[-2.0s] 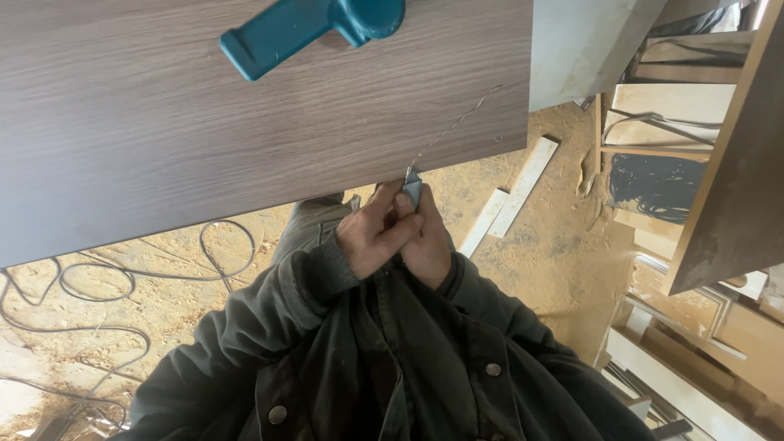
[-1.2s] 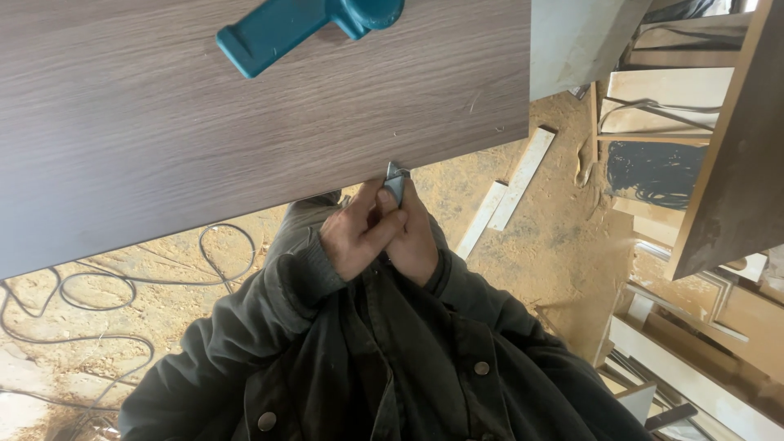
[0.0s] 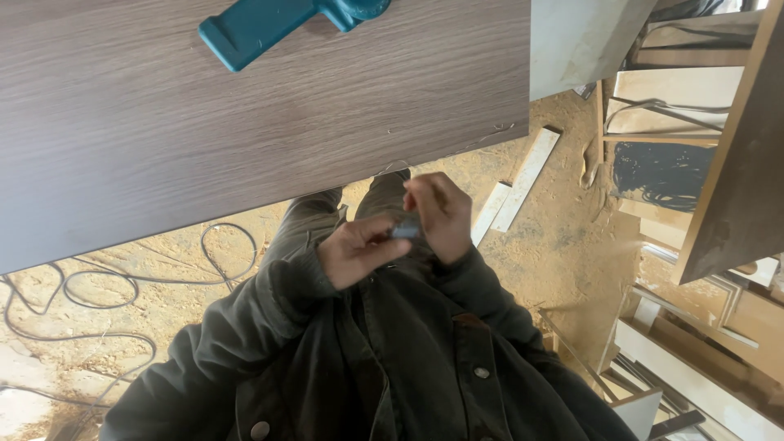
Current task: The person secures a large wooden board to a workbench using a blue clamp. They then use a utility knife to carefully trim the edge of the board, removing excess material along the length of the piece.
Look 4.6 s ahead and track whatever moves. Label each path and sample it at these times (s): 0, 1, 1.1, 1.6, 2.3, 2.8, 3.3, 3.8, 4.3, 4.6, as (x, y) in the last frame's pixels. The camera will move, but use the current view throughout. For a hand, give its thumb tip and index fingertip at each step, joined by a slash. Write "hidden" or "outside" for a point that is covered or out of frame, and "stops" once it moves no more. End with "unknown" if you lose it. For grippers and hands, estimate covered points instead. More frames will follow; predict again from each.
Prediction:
grey utility knife: (404, 229) (391, 243) (391, 242) (424, 214) (523, 194) (509, 190) (505, 185) (433, 187) (384, 203) (369, 204)
left hand: (401, 244)/(412, 237) (393, 258)/(403, 245) (394, 259)/(402, 250) (424, 225)/(433, 219) (409, 203)/(412, 204) (293, 246)/(283, 220) (400, 251)/(399, 215) (403, 238)/(394, 202) (395, 231)/(390, 203) (392, 238)/(378, 210)
right hand: (418, 185)/(409, 188) (431, 167)/(413, 173) (463, 161)/(425, 164) (405, 246)/(405, 211) (543, 193)/(504, 188) (522, 174)/(496, 174) (515, 166)/(495, 167) (428, 195)/(420, 198) (374, 213)/(371, 210) (359, 218)/(358, 210)

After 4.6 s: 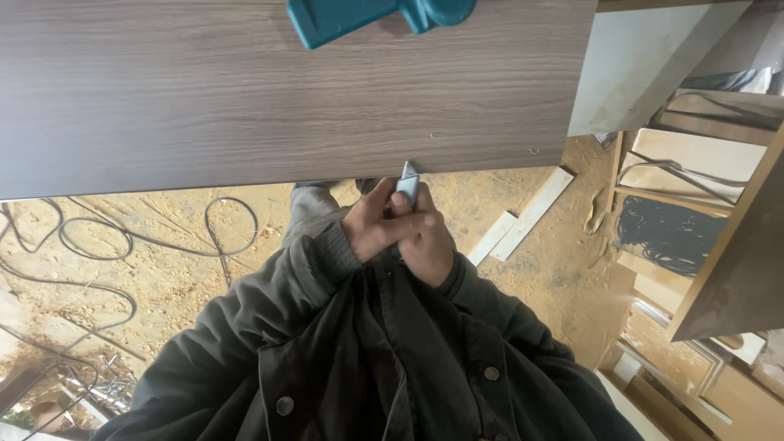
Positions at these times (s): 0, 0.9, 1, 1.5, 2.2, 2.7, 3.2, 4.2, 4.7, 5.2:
grey utility knife: (408, 189) (411, 188) (407, 185) (403, 184) (399, 186) (396, 187) (387, 183) (384, 184) (353, 179) (354, 179)
left hand: (427, 224)/(412, 197) (411, 208)/(409, 184) (410, 209)/(408, 184) (400, 204)/(399, 177) (397, 205)/(395, 175) (395, 205)/(392, 171) (386, 205)/(385, 176) (379, 202)/(376, 172) (349, 200)/(351, 173) (347, 202)/(353, 171)
right hand: (398, 199)/(394, 193) (397, 200)/(391, 180) (394, 198)/(389, 181) (389, 202)/(385, 188) (384, 205)/(378, 191) (380, 205)/(376, 186) (373, 204)/(371, 188) (367, 203)/(365, 189) (341, 203)/(339, 189) (340, 201)/(337, 189)

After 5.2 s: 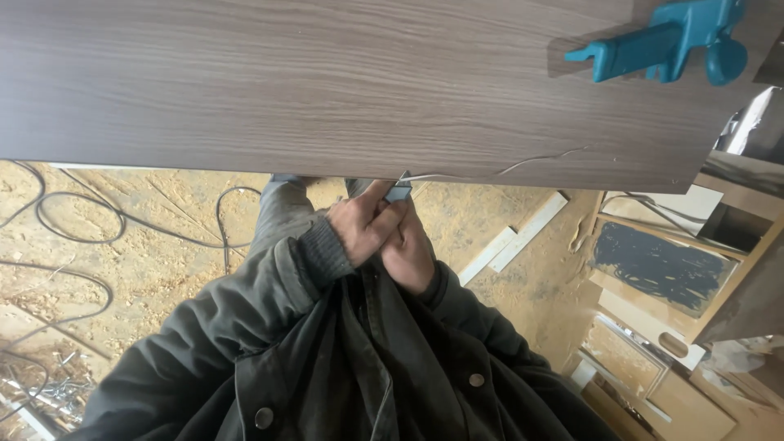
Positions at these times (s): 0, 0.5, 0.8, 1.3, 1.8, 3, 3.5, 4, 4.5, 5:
grey utility knife: (398, 192) (393, 194) (389, 188) (390, 191) (388, 188) (380, 179) (373, 179) stops
left hand: (394, 214)/(396, 185) (387, 212)/(389, 185) (385, 223)/(395, 199) (385, 205)/(385, 183) (384, 205)/(381, 174) (376, 205)/(382, 193) (370, 195)/(377, 178) (363, 201)/(372, 183) (365, 200)/(369, 178) (364, 196)/(373, 171)
right hand: (382, 212)/(376, 200) (379, 217)/(374, 198) (371, 215)/(371, 192) (372, 214)/(369, 194) (369, 212)/(368, 186) (365, 200)/(360, 185) (355, 202)/(356, 178) (353, 206)/(347, 190) (352, 206)/(350, 189) (361, 207)/(351, 189)

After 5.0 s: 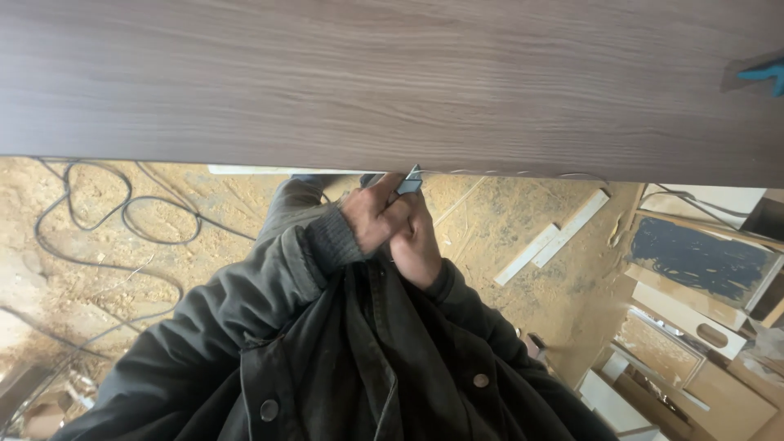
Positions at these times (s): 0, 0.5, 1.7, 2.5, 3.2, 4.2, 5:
grey utility knife: (409, 185) (406, 187) (398, 185) (389, 176) stops
left hand: (402, 204)/(410, 180) (399, 217)/(408, 198) (392, 212)/(397, 203) (381, 194)/(386, 177) (383, 194)/(384, 171) (377, 198)/(386, 185) (375, 210)/(388, 189)
right hand: (396, 214)/(387, 197) (385, 214)/(379, 193) (382, 213)/(377, 198) (370, 206)/(366, 196) (366, 206)/(365, 198) (360, 208)/(357, 202) (366, 206)/(365, 196)

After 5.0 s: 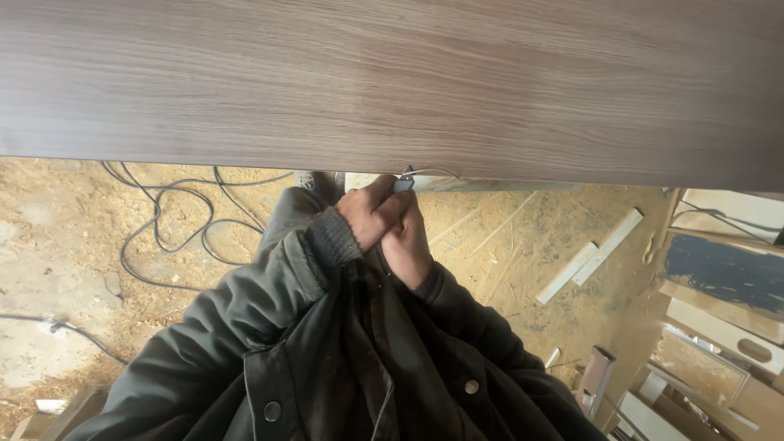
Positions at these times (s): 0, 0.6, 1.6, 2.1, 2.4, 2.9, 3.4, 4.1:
grey utility knife: (403, 184) (385, 184) (436, 182) (437, 183) (433, 184) (424, 185) (423, 190) (422, 180)
left hand: (395, 213)/(406, 193) (381, 210)/(389, 195) (429, 210)/(439, 188) (430, 213)/(441, 191) (428, 210)/(437, 193) (420, 213)/(428, 195) stops
right hand: (385, 211)/(384, 201) (366, 209)/(371, 195) (419, 206)/(417, 192) (420, 207)/(418, 198) (420, 209)/(413, 196) (409, 213)/(407, 204) (405, 211)/(401, 196) (402, 209)/(402, 199)

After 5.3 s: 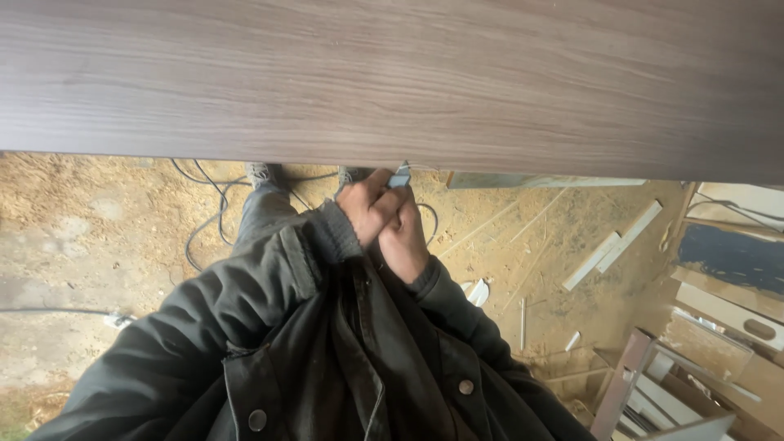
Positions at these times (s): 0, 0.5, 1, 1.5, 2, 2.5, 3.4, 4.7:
left hand: (391, 203)/(400, 184) (393, 204)/(402, 187) (391, 199)/(398, 183) (391, 203)/(400, 183) (395, 199)/(403, 185) (386, 199)/(392, 187) (384, 189)/(384, 192) (379, 193)/(382, 192)
right hand: (385, 207)/(378, 193) (380, 201)/(379, 185) (375, 199)/(378, 191) (376, 200)/(375, 184) (380, 200)/(378, 189) (368, 199)/(371, 187) stops

